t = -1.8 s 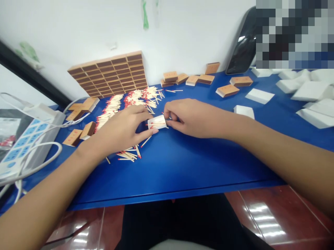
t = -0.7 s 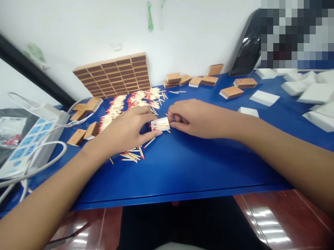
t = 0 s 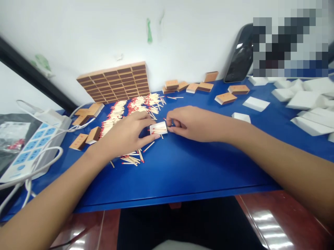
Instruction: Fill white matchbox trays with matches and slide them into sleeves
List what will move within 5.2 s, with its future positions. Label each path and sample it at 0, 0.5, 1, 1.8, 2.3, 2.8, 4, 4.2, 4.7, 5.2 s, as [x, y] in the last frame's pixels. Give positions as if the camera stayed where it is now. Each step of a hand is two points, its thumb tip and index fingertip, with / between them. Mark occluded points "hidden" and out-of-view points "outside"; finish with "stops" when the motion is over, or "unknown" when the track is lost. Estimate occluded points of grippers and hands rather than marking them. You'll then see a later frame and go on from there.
red-tipped matchstick: hidden hidden [172, 129] [172, 129] [174, 133] hidden [171, 127] [175, 121] [171, 111] [163, 129]
right hand: [173, 130]/[173, 130] [173, 130]/[174, 131] [174, 132]/[172, 129] [175, 134]/[174, 130] [180, 146]/[177, 136] [174, 149]/[169, 146] [174, 125]/[179, 128] [179, 119]/[182, 122] [176, 109]/[174, 113] [166, 127]/[165, 130]

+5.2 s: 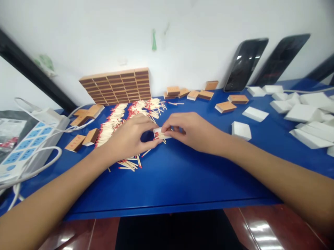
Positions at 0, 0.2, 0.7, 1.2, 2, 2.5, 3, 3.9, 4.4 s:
white matchbox tray with matches: [161, 133] [162, 133] [163, 135] [165, 136] [164, 136] [163, 133] [164, 132] [164, 132] [158, 125]
left hand: [162, 139]/[160, 133] [163, 140]/[161, 133] [166, 145]/[161, 135] [164, 143]/[168, 118] [162, 143]/[168, 118] [161, 141]/[167, 118] [162, 138]/[164, 123] [163, 139]/[163, 129] [158, 140]/[153, 134]
right hand: [166, 131]/[164, 134] [168, 130]/[166, 134] [164, 132]/[165, 134] [162, 139]/[160, 144] [162, 141]/[164, 143] [163, 136]/[164, 140] [169, 127]/[171, 128] [175, 129]/[173, 127] [181, 140]/[180, 135]

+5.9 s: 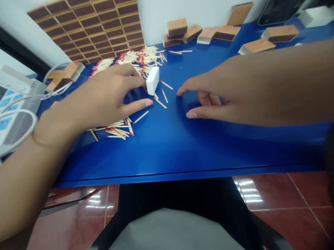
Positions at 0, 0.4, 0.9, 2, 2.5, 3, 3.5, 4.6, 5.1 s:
white matchbox tray with matches: [153, 81] [153, 81] [155, 83] [153, 85] [155, 83] [157, 88] [155, 87] [153, 90] [157, 86]
left hand: [153, 106]/[148, 97] [154, 102]/[149, 99] [153, 101]/[150, 99] [153, 101]/[155, 97] [151, 99]/[154, 90] [151, 98]/[155, 90] [149, 95]/[149, 83] [154, 104]/[152, 100] [153, 97]/[151, 101]

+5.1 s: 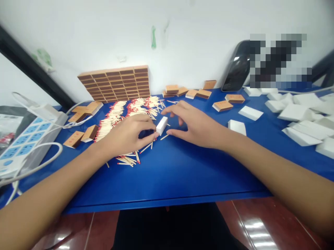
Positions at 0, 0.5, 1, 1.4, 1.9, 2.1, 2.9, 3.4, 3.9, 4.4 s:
white matchbox tray with matches: [162, 126] [166, 133] [168, 130] [166, 127] [167, 129] [169, 129] [173, 149] [165, 135] [166, 136] [166, 132]
left hand: [159, 133]/[156, 135] [161, 137]/[158, 133] [162, 139]/[159, 132] [162, 137]/[159, 132] [160, 135]/[159, 130] [159, 133]/[158, 128] [156, 127]/[154, 119] [156, 124]/[154, 122] [167, 147]/[163, 130] [164, 142]/[164, 131]
right hand: [170, 131]/[163, 118] [166, 139]/[168, 134] [167, 130]/[166, 125] [166, 131]/[164, 125] [166, 130]/[165, 127] [169, 135]/[166, 129] [173, 149]/[171, 149] [162, 130]/[162, 128] [173, 119]/[173, 121] [210, 87]/[209, 90]

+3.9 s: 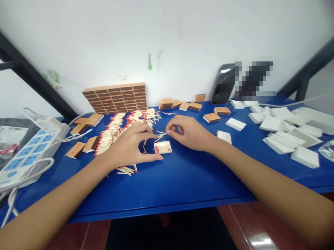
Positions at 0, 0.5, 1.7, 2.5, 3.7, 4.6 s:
white matchbox tray with matches: [163, 147] [162, 144] [155, 141] [156, 137] stops
red-tipped matchstick: [162, 133] hidden [171, 123] [175, 128] [169, 128] [168, 129]
left hand: [163, 158]/[159, 142] [161, 153]/[160, 143] [155, 148]/[150, 140] [153, 146]/[150, 134] stops
right hand: [169, 132]/[169, 134] [200, 104]/[200, 106] [171, 124]/[174, 126] [177, 129]/[181, 131] [172, 127]/[176, 130] [171, 128]/[175, 131]

